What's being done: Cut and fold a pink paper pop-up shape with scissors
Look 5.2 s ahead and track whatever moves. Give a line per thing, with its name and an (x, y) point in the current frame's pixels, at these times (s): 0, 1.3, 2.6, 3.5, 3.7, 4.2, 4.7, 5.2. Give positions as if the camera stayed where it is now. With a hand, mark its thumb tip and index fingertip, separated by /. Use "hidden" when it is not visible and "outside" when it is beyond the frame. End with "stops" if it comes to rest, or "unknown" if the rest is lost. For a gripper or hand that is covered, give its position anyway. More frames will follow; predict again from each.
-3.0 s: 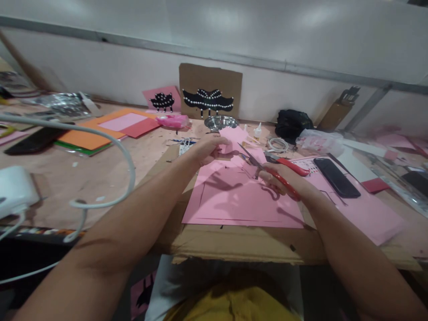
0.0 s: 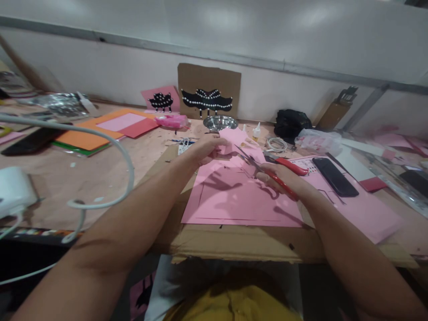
left hand: (232, 146)/(221, 143) (232, 146)/(223, 142) (232, 145)/(224, 143) (233, 148)/(230, 147) (233, 148)/(231, 148) (232, 147)/(229, 147) stops

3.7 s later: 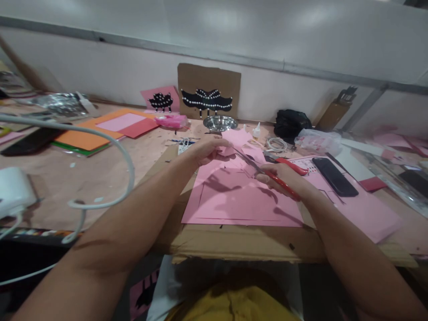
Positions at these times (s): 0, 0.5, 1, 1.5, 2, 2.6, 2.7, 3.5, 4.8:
right hand: (254, 179)/(269, 183) (253, 181)/(269, 184) (253, 181)/(266, 185) (252, 182)/(262, 185) (251, 182)/(267, 186) (251, 182)/(265, 185) (252, 180)/(263, 184) (251, 181)/(262, 187) (251, 183)/(261, 189)

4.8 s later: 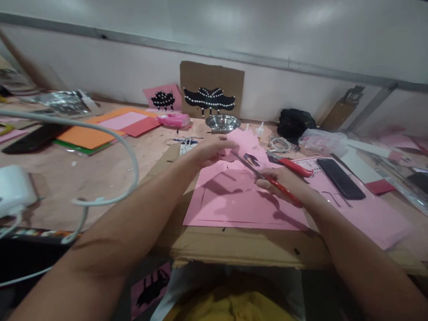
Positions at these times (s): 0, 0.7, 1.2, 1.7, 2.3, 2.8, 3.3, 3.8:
red-handled scissors: (264, 177) (264, 179) (262, 180) (263, 180) (263, 180) (262, 181) (261, 183) (261, 187)
pink paper cut-out shape: hidden (248, 145) (248, 147) (247, 148) (249, 148) (251, 151) (250, 154) (250, 162)
right hand: (254, 185)/(265, 190) (253, 188)/(266, 193) (252, 189)/(264, 192) (251, 189)/(263, 192) (254, 187)/(265, 193) (253, 190)/(267, 195) (251, 192)/(269, 195) (248, 195)/(262, 198)

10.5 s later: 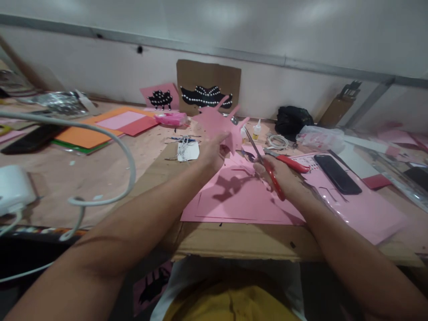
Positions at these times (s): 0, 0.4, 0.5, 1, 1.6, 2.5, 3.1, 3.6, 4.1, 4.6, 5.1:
pink paper cut-out shape: (218, 124) (214, 122) (218, 123) (243, 138) (240, 139) (238, 139) (243, 142) (255, 165) (239, 123) (225, 113) (221, 109)
thin pink paper strip: hidden hidden hidden (264, 150) (270, 143) (220, 228) stops
left hand: (232, 131)/(224, 133) (226, 129)/(217, 131) (232, 134)/(223, 134) (259, 150)/(252, 149) (256, 148)/(248, 152) (246, 144)/(240, 144) (251, 149)/(242, 154) (258, 174)/(249, 173) (233, 134)/(223, 135) (219, 126)/(208, 130) (215, 122)/(205, 124)

